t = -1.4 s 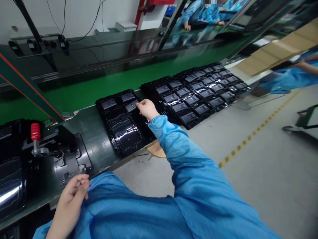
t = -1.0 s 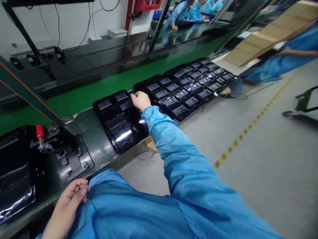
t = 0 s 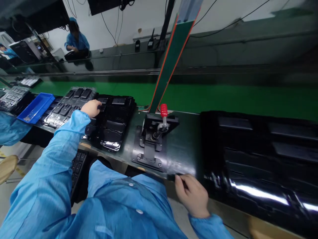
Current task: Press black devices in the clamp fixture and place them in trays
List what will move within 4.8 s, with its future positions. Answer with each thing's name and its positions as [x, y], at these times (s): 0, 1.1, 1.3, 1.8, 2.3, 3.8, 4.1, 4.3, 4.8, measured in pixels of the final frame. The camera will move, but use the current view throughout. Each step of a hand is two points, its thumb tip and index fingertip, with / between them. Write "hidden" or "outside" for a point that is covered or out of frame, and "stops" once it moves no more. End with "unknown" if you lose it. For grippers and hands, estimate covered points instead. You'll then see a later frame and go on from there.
black rectangular device: [100, 108] [100, 112] [111, 127] [144, 157] [151, 158] [148, 150] [154, 152] stops
left hand: [99, 111]/[101, 105] [99, 117]/[99, 108] [109, 133]/[108, 124] [136, 161]/[135, 150] [145, 163]/[147, 152] [139, 162]/[143, 150] [101, 115]/[103, 113] [94, 114]/[93, 113] [94, 114]/[93, 114]
right hand: [176, 176]/[176, 180] [170, 171]/[170, 175] [147, 170]/[143, 167] [141, 173]/[137, 158] [149, 169]/[148, 154] [154, 166]/[154, 156] [157, 165]/[158, 157] [158, 164]/[159, 153] [158, 164]/[159, 156]

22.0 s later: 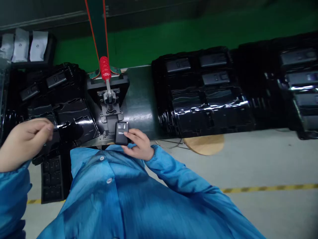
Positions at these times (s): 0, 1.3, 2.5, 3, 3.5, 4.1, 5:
black rectangular device: [122, 133] [129, 157] [129, 160] [119, 162] [110, 165] [109, 164] [113, 168]
right hand: [122, 145]/[124, 133] [129, 169]/[132, 157] [131, 170]/[132, 161] [124, 171]/[120, 164] [113, 179]/[110, 168] [113, 180]/[109, 168] [118, 173]/[114, 166]

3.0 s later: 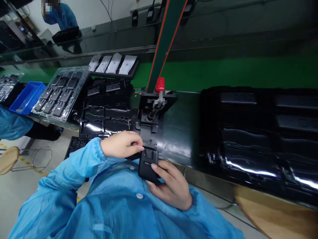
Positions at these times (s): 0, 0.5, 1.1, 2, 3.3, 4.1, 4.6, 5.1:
black rectangular device: [149, 165] [141, 162] [141, 160] [146, 163] [150, 157] [147, 135] stops
black plastic tray: [106, 113] [106, 113] [106, 113] [106, 113] [107, 112] [102, 107] stops
left hand: [144, 149]/[139, 150] [137, 144]/[129, 147] [138, 142]/[131, 146] [148, 146]/[135, 147] [124, 140]/[123, 135] [103, 135]/[105, 132] stops
right hand: [150, 177]/[151, 165] [139, 176]/[142, 162] [139, 177]/[141, 161] [146, 174]/[147, 162] [150, 170]/[154, 157] [146, 146]/[147, 136] stops

